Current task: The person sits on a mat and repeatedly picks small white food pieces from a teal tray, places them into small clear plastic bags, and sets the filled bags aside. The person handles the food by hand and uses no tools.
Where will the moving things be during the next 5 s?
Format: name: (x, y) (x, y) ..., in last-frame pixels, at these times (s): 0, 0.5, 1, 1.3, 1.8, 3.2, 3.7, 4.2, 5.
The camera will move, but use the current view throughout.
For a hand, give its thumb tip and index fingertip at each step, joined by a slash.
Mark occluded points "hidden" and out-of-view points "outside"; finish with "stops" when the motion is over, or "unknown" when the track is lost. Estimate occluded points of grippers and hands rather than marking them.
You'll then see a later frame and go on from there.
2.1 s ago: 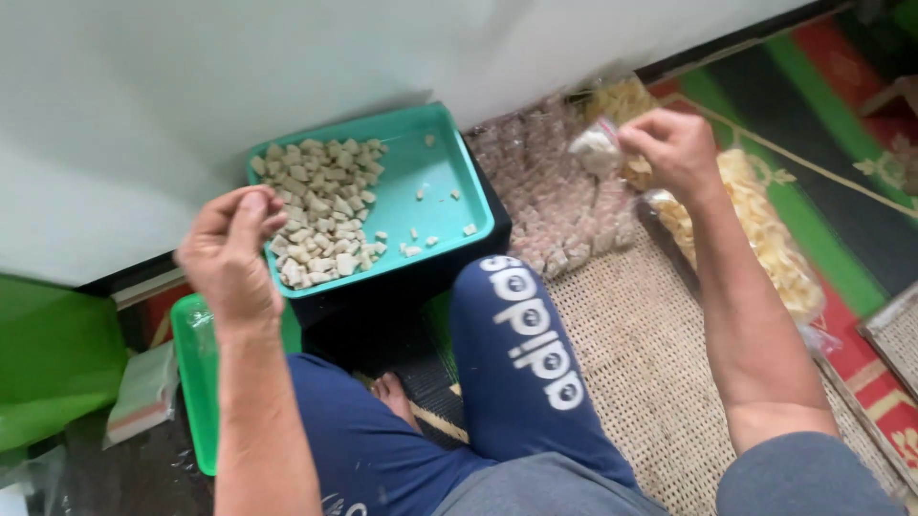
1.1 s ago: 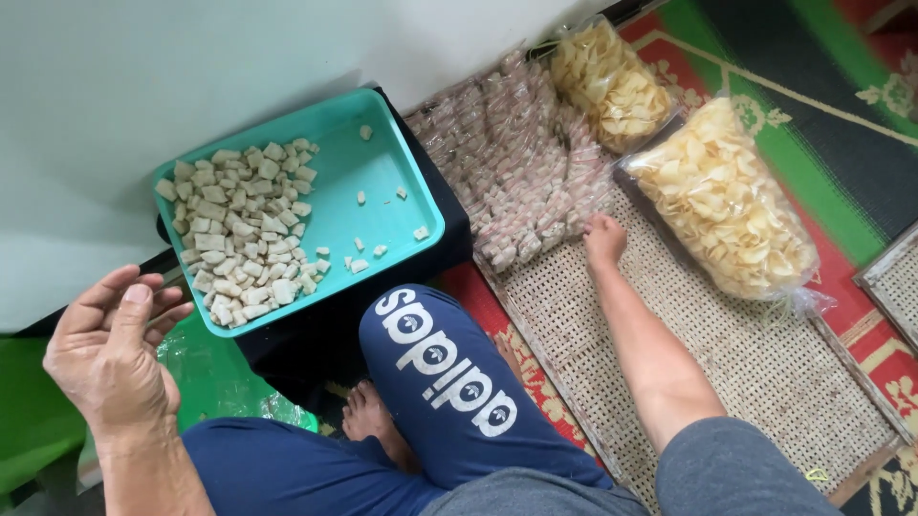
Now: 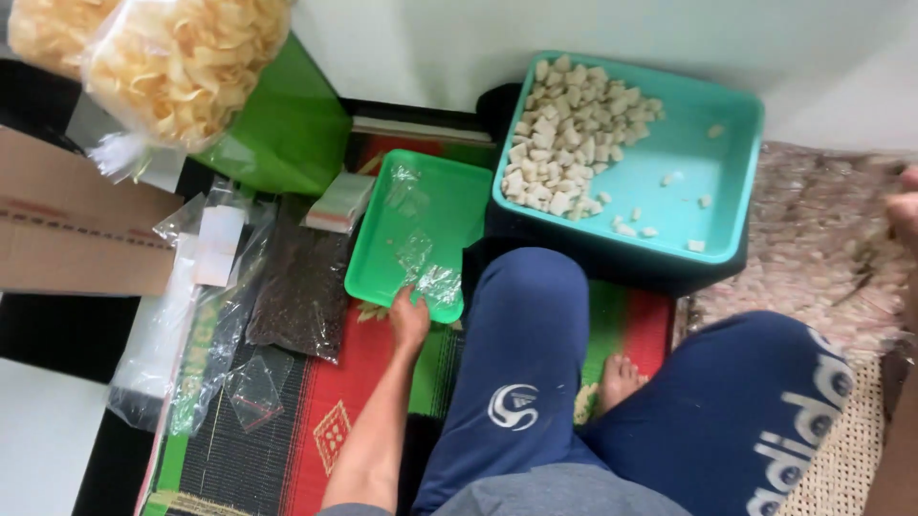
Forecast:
small clear zip bag: (415, 252) (415, 252) (411, 209) (408, 207) (539, 112) (654, 164) (663, 160) (667, 167) (671, 146)
left hand: (419, 297)/(413, 281) (418, 230)/(402, 217) (413, 223)/(418, 224) (410, 217)/(415, 221) (506, 148)/(507, 142) (669, 172)/(663, 170) (667, 166)/(661, 161) (671, 175)/(661, 172) (701, 157)/(653, 143)

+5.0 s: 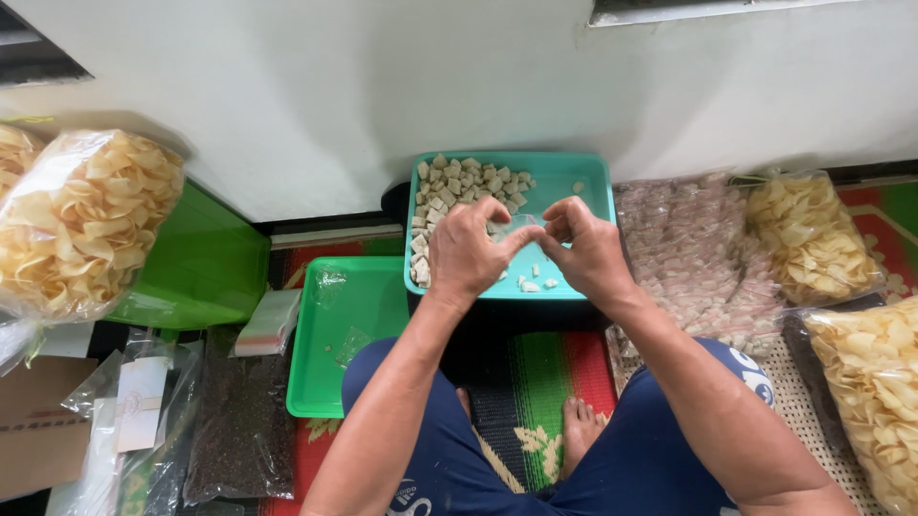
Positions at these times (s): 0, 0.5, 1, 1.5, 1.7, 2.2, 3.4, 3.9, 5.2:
small clear zip bag: (519, 229) (518, 229) (524, 239) (513, 241) (500, 239) (496, 231) (522, 234) (523, 235) (534, 229)
handful of white food pieces: hidden hidden hidden hidden hidden (497, 273) (539, 209) (534, 224) (537, 232)
left hand: (542, 234)/(507, 229) (517, 232)/(515, 216) (508, 239)/(510, 240) (496, 236)/(492, 246) (479, 227)/(479, 236) (478, 223)/(476, 233) (509, 220)/(507, 230) (505, 218)/(506, 230) (524, 220)/(527, 228)
right hand: (537, 237)/(544, 220) (531, 239)/(535, 218) (537, 234)/(538, 223) (523, 242)/(523, 237) (525, 275)/(530, 260) (483, 278)/(491, 268) (536, 211)/(534, 200) (531, 232)/(529, 212) (533, 204)/(532, 191)

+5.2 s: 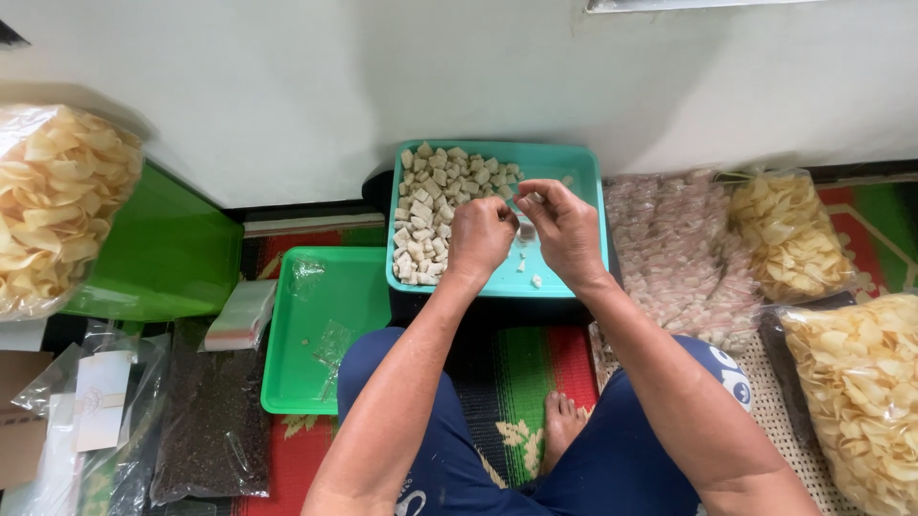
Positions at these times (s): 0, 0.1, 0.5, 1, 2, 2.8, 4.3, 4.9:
small clear zip bag: (524, 226) (523, 226) (516, 219) (519, 220) (516, 230) (512, 211) (498, 229) (467, 224)
left hand: (513, 216)/(516, 225) (511, 215)/(515, 224) (508, 209)/(508, 219) (514, 207)/(513, 215) (506, 212)/(505, 225) (511, 198)/(507, 202) (493, 217)/(495, 213) (443, 208)/(449, 212)
right hand: (524, 201)/(523, 187) (527, 199)/(532, 181) (520, 212)/(516, 196) (520, 218)/(524, 204) (513, 259)/(517, 248) (528, 209)/(523, 201) (504, 241)/(506, 240) (456, 282)/(460, 254)

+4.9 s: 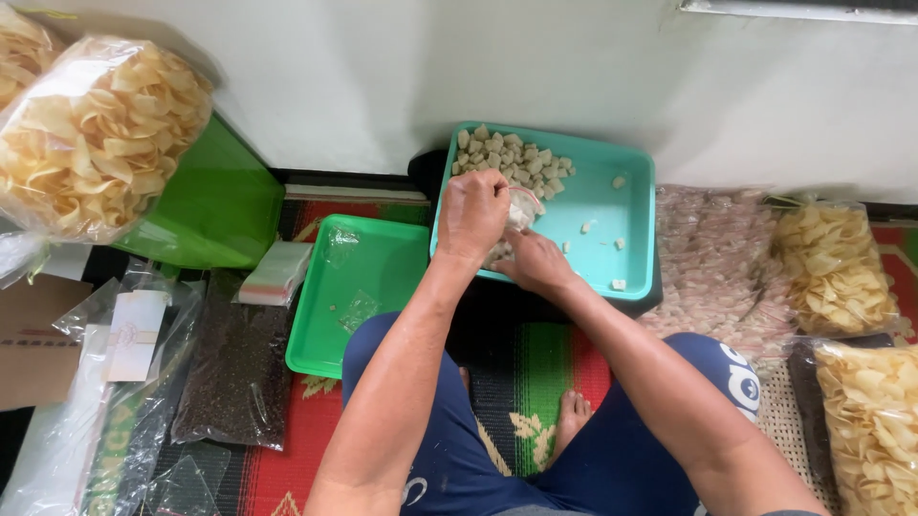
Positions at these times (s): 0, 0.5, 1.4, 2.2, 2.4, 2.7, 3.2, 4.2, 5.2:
small clear zip bag: (521, 209) (531, 215) (555, 228) (548, 216) (532, 202) (532, 205) (533, 205) (555, 223) (550, 226)
handful of white food pieces: (502, 252) (580, 208) (565, 211) hidden hidden hidden hidden hidden hidden
left hand: (499, 191)/(504, 195) (516, 198)/(521, 200) (544, 204)/(550, 210) (534, 200)/(541, 204) (519, 187)/(521, 190) (513, 185)/(519, 187) (513, 193)/(520, 190) (547, 206)/(554, 208) (548, 205)/(554, 199)
right hand: (494, 268)/(501, 240) (573, 215)/(567, 196) (567, 218)/(569, 203) (582, 210)/(582, 195) (536, 261)/(546, 242) (513, 265)/(516, 247) (544, 258)/(541, 245) (566, 222)/(564, 207) (564, 217)/(556, 204)

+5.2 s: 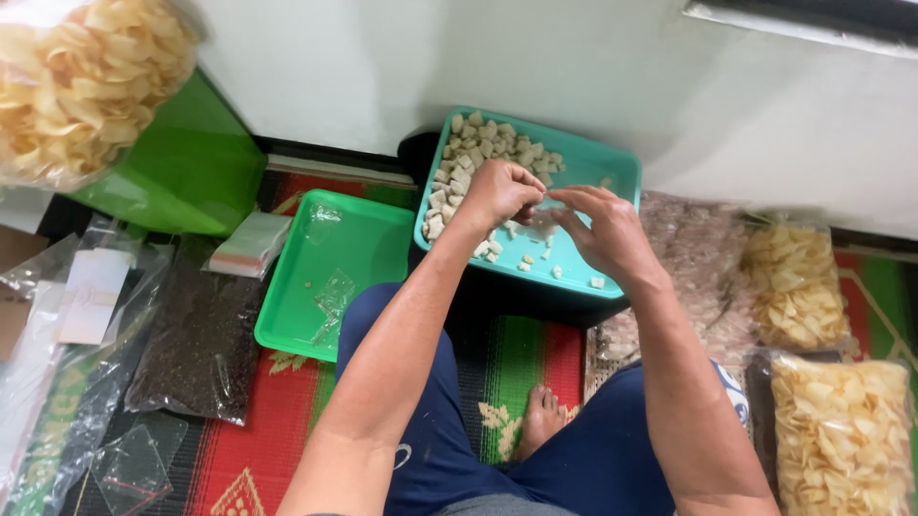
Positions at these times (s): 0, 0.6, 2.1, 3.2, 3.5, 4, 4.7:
small clear zip bag: (538, 218) (550, 214) (552, 212) (633, 389) (608, 365) (610, 364) hidden
left hand: (538, 197)/(545, 191) (574, 214)/(565, 193) (571, 195)/(570, 189) (475, 262)/(476, 241) (456, 260)/(455, 232) (438, 257)/(442, 230) (333, 324)/(318, 313)
right hand: (553, 210)/(547, 196) (577, 201)/(578, 191) (566, 202)/(572, 194) (647, 392)/(639, 394) (603, 370)/(608, 364) (603, 373)/(618, 371) (718, 350)/(724, 348)

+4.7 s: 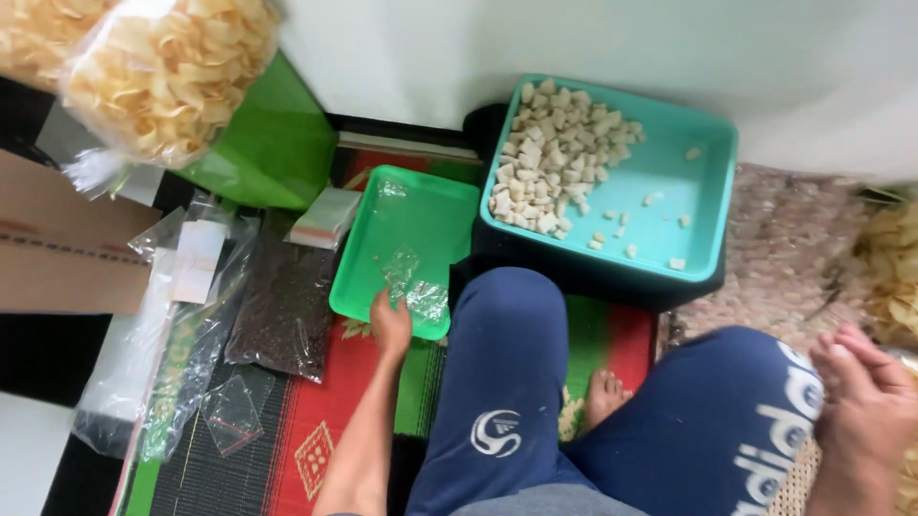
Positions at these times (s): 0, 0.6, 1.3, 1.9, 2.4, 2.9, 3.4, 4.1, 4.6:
small clear zip bag: (400, 267) (398, 261) (516, 171) (621, 169) (645, 175) (648, 200) (642, 215) (599, 169) (603, 166)
left hand: (401, 294)/(388, 284) (401, 267)/(392, 256) (521, 177)/(503, 163) (634, 202)/(622, 207) (641, 187)/(643, 218) (661, 208)/(632, 184) (629, 199)/(627, 200) (561, 157)/(560, 176) (578, 153)/(573, 160)
right hand: (824, 343)/(832, 342) (704, 323)/(708, 309) (532, 241)/(534, 211) (644, 210)/(644, 203) (657, 194)/(649, 195) (646, 203)/(651, 194) (638, 209)/(642, 197) (619, 197)/(618, 183) (549, 228)/(555, 210)

